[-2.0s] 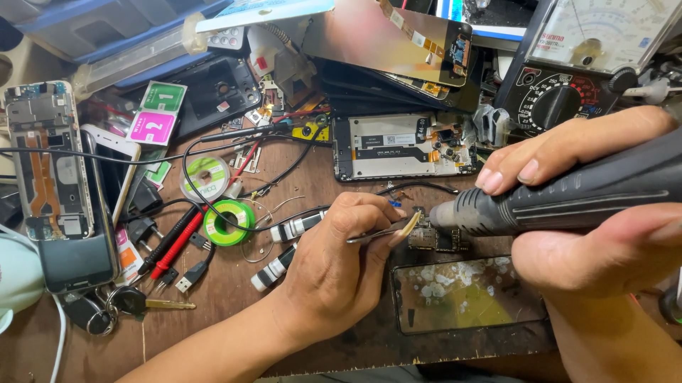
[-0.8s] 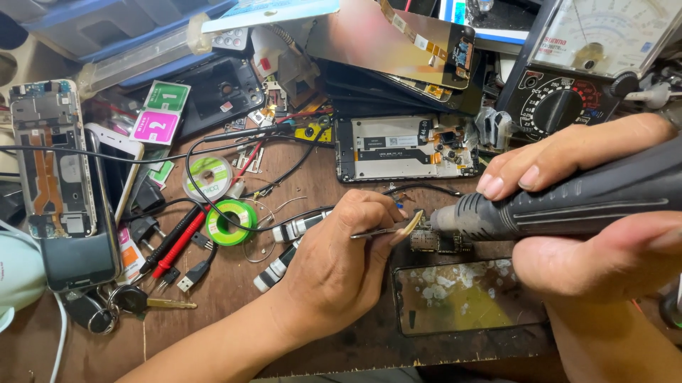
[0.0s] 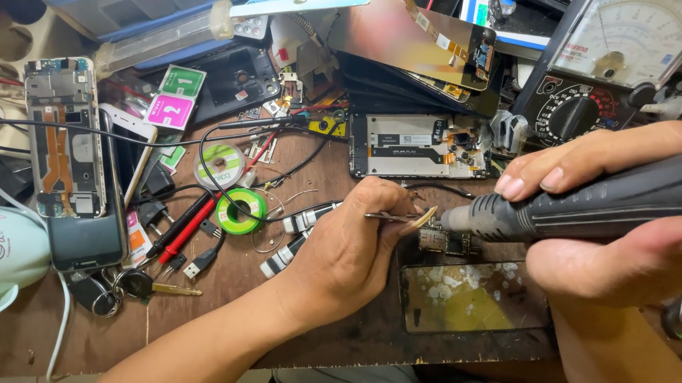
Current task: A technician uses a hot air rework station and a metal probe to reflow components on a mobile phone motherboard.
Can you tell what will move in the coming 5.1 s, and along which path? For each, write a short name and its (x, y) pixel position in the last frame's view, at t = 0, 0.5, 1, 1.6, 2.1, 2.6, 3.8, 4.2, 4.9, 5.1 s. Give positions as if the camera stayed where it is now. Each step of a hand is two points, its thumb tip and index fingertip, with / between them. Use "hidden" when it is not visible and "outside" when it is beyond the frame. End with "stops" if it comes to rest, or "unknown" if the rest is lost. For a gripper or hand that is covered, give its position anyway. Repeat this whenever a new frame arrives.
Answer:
black hot air gun: (584, 207) (610, 206) (633, 200) (629, 201) (633, 201) (622, 200) (626, 195) (636, 194) (664, 199) (664, 197)
thin metal probe: (392, 217) (395, 221) (400, 238) (397, 235) (399, 240) (395, 233) (397, 238) stops
left hand: (397, 219)/(403, 212) (411, 225)/(403, 209) (417, 239)/(408, 231) (414, 235)/(405, 229) (417, 238)/(409, 233) (416, 236)/(404, 225) stops
right hand: (681, 233)/(567, 184) outside outside/(681, 114) outside outside/(672, 110) outside outside outside outside outside/(679, 104)

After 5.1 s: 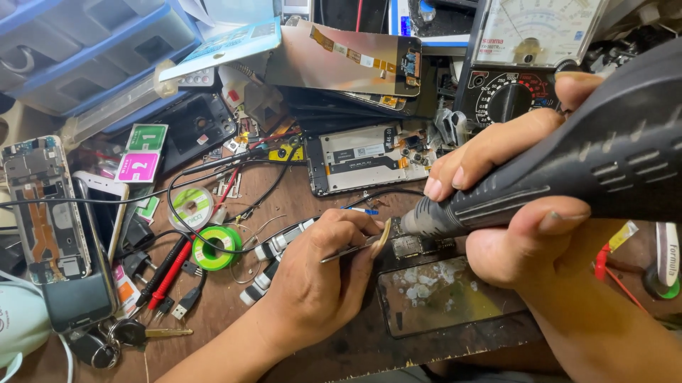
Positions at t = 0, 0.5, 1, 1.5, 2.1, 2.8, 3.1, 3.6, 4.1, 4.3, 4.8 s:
black hot air gun: (540, 180) (544, 182) (541, 178) (532, 181) (528, 176) (524, 184) stops
right hand: (560, 216)/(551, 89) (563, 224)/(555, 91) (566, 212)/(556, 85) (560, 208)/(558, 99) (564, 203)/(560, 82) (563, 220)/(555, 95) (555, 216)/(527, 108) (566, 213)/(554, 92) (570, 216)/(557, 91) (565, 209)/(558, 87) (551, 206)/(551, 100)

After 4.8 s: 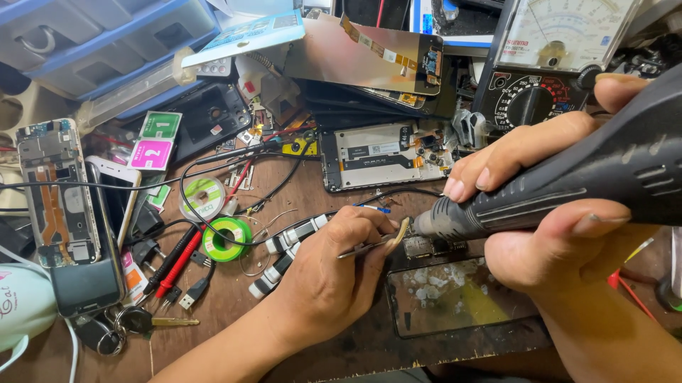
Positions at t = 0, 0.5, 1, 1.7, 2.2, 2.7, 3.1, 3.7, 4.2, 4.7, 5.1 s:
black hot air gun: (557, 184) (561, 184) (560, 185) (560, 184) (558, 184) (554, 193) (537, 202) (519, 200) (520, 207) (515, 200) (533, 201)
right hand: (594, 209)/(588, 103) (600, 212)/(597, 91) (597, 211)/(594, 93) (597, 209)/(595, 95) (593, 210)/(594, 94) (600, 222)/(593, 101) (581, 220)/(590, 91) (557, 215)/(504, 173) (556, 230)/(505, 185) (553, 216)/(503, 177) (593, 223)/(600, 86)

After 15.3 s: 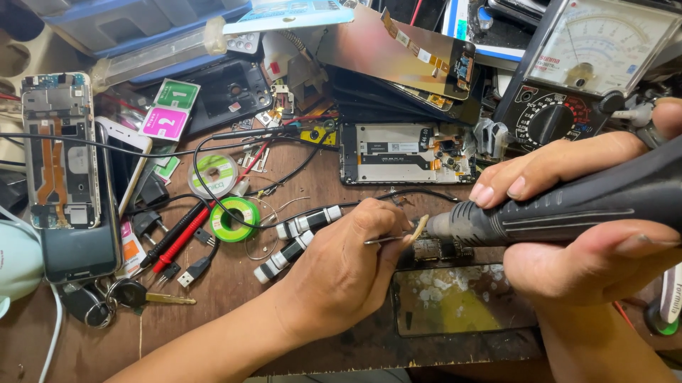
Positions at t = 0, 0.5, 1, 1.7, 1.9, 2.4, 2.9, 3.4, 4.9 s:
black hot air gun: (574, 206) (585, 203) (618, 200) (614, 199) (613, 200) (613, 201) (610, 200) stops
right hand: (649, 234)/(648, 107) (653, 232)/(644, 122) (658, 237)/(634, 126) (661, 238)/(636, 123) (657, 238)/(638, 125) (658, 234)/(638, 124) (657, 241)/(638, 121) (660, 244)/(636, 124) (656, 239)/(639, 124)

